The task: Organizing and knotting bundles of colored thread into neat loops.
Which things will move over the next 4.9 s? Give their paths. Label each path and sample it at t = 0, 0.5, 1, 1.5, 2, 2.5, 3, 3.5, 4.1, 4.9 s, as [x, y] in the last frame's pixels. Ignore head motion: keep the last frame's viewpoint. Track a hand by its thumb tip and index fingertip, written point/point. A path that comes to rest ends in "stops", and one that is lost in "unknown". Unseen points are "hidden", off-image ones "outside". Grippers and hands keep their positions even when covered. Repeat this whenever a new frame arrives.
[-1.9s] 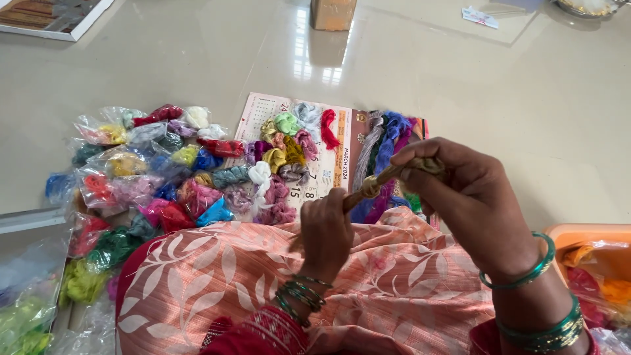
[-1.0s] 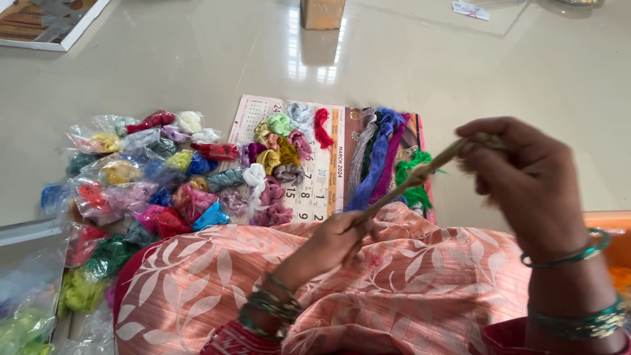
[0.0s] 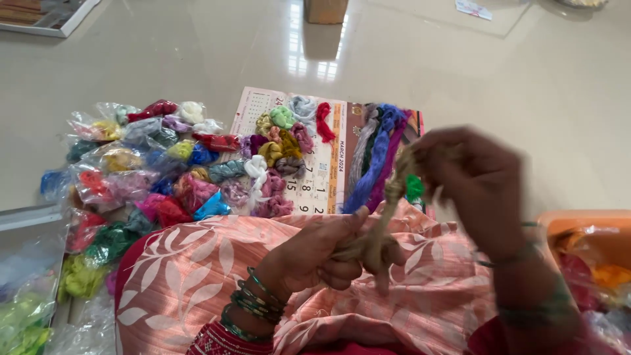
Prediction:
golden beige thread skein: [388, 209] [349, 226] [360, 224] [361, 220] [371, 221] [361, 219] [358, 198] [393, 189] [377, 203] [408, 184]
left hand: [360, 208]/[393, 256] [330, 180]/[378, 212] [368, 224]/[391, 223] [359, 225]/[362, 222] [359, 216]/[364, 201] [347, 199]/[352, 215] [316, 186]/[332, 191] [343, 219]/[353, 231] [368, 233]/[370, 203] [350, 224]/[361, 223]
right hand: [431, 155]/[422, 146] [393, 208]/[363, 219] [374, 232]/[353, 216] [384, 225]/[368, 211] [400, 203]/[386, 195] [379, 230]/[368, 184] [410, 201]/[399, 183] [450, 170]/[439, 156] [396, 190]/[377, 176] [483, 142]/[472, 134]

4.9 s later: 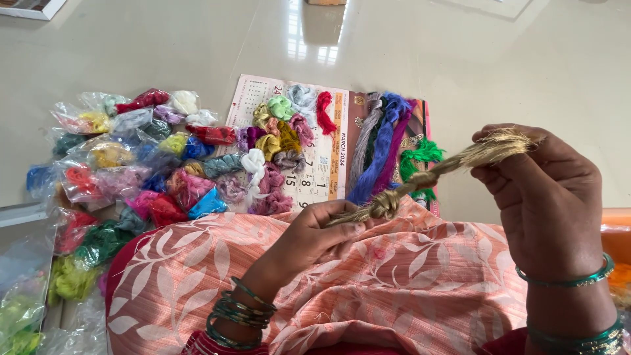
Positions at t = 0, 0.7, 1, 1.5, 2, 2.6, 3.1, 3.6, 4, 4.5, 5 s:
golden beige thread skein: [419, 183] [349, 210] [343, 220] [338, 201] [345, 200] [335, 206] [323, 181] [317, 156] stops
silver grey thread skein: [364, 136] [364, 136] [364, 136] [364, 136] [364, 136] [364, 136] [364, 136] [364, 136] [364, 136] [360, 143] [310, 117]
left hand: [357, 226]/[368, 224] [341, 213]/[350, 232] [337, 207]/[345, 233] [339, 211]/[337, 218] [336, 204]/[342, 205] [328, 198]/[331, 211] [323, 206]/[320, 210] [326, 220]/[324, 220] [332, 234]/[327, 224] [334, 229]/[334, 227] [321, 191]/[313, 172]
right hand: [508, 143]/[496, 133] [363, 202]/[347, 193] [352, 198]/[343, 192] [355, 214]/[342, 199] [360, 188]/[347, 190] [339, 212]/[332, 193] [320, 217]/[315, 197] [354, 140]/[350, 131] [369, 126]/[370, 121] [353, 118]/[354, 113] [354, 142]/[333, 129]

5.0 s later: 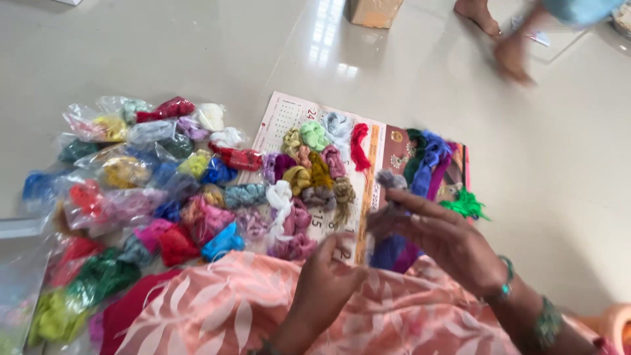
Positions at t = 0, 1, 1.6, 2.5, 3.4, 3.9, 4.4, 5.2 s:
silver grey thread skein: [385, 202] hidden hidden hidden hidden outside hidden hidden
left hand: [365, 269]/[355, 240] [363, 279]/[342, 229] [362, 292]/[328, 229] [416, 261]/[393, 223] [472, 268]/[464, 246] [347, 287]/[334, 255] [421, 286]/[433, 281] [479, 346]/[476, 228]
right hand: [415, 220]/[387, 194] [467, 222]/[444, 192] [474, 186]/[452, 168] [397, 300]/[374, 268] [494, 321]/[479, 269] [519, 259]/[510, 221] [493, 273]/[477, 234] [545, 354]/outside

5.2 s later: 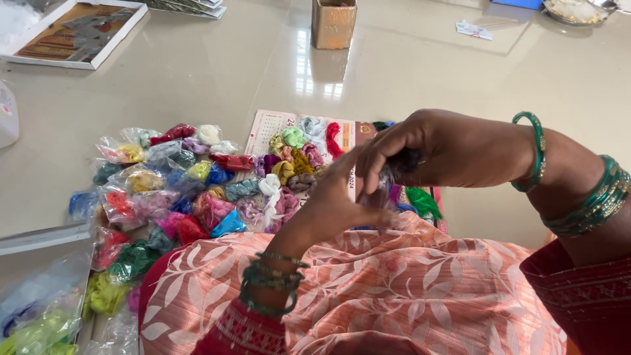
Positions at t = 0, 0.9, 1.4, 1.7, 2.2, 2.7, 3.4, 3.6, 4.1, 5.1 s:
silver grey thread skein: [385, 187] [373, 199] [330, 207] [345, 244] [359, 239] [368, 244] [387, 234] [391, 232] [386, 234] [382, 239]
left hand: [392, 218]/[371, 139] [342, 232]/[349, 246] [304, 207]/[311, 217] [335, 210]/[353, 243] [343, 209]/[383, 249] [344, 216]/[407, 255] [392, 256]/[396, 240] [387, 247]/[380, 220] [378, 237]/[375, 234] [354, 241]/[369, 229]
right hand: [396, 184]/[365, 191] [426, 177]/[408, 165] [425, 220]/[401, 224] [400, 262]/[370, 245] [386, 245]/[371, 239] [387, 261]/[376, 259] [403, 255]/[414, 247] [413, 242]/[408, 218] [415, 237]/[395, 217] [404, 241]/[383, 232]

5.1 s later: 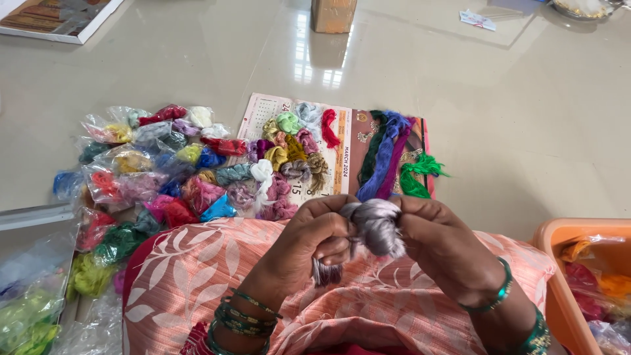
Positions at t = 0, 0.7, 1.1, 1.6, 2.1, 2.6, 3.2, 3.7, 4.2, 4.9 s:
silver grey thread skein: [375, 225] [368, 207] [372, 208] [383, 202] [390, 204] [406, 195] [384, 252] [363, 260] [339, 220] [332, 183]
left hand: [346, 226]/[361, 214] [346, 201]/[357, 224] [345, 198]/[367, 194] [375, 215]/[392, 213] [370, 212]/[388, 222] [349, 224]/[355, 253] [364, 221]/[360, 247] [380, 276]/[377, 269] [353, 249]/[358, 239] [312, 210]/[309, 205]
right hand: [396, 227]/[376, 218] [396, 218]/[390, 186] [414, 204]/[404, 178] [413, 199]/[403, 177] [425, 190]/[417, 167] [469, 172]/[468, 148] [390, 265]/[374, 238] [385, 229]/[370, 216] [351, 236]/[337, 198] [343, 189]/[340, 188]

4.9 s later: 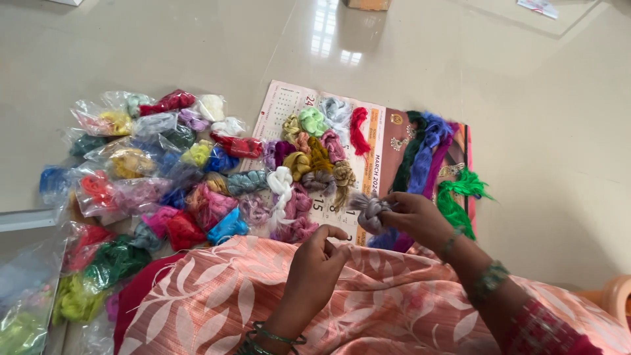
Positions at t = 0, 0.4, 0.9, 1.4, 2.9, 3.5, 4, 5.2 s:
silver grey thread skein: [372, 212] [334, 213] [328, 208] stops
left hand: [348, 248]/[344, 239] [360, 260]/[351, 257] [363, 263]/[356, 257] [350, 271]/[346, 265] [350, 266]/[347, 262] [354, 273]/[351, 268] [353, 273]/[349, 269] [356, 262]/[352, 258]
right hand: [379, 213]/[374, 210] [336, 215]/[345, 211] [421, 168]/[419, 164] [422, 154]/[423, 143] [428, 151]/[427, 140] [424, 149]/[423, 138] [430, 140]/[433, 150] [435, 142]/[430, 134]

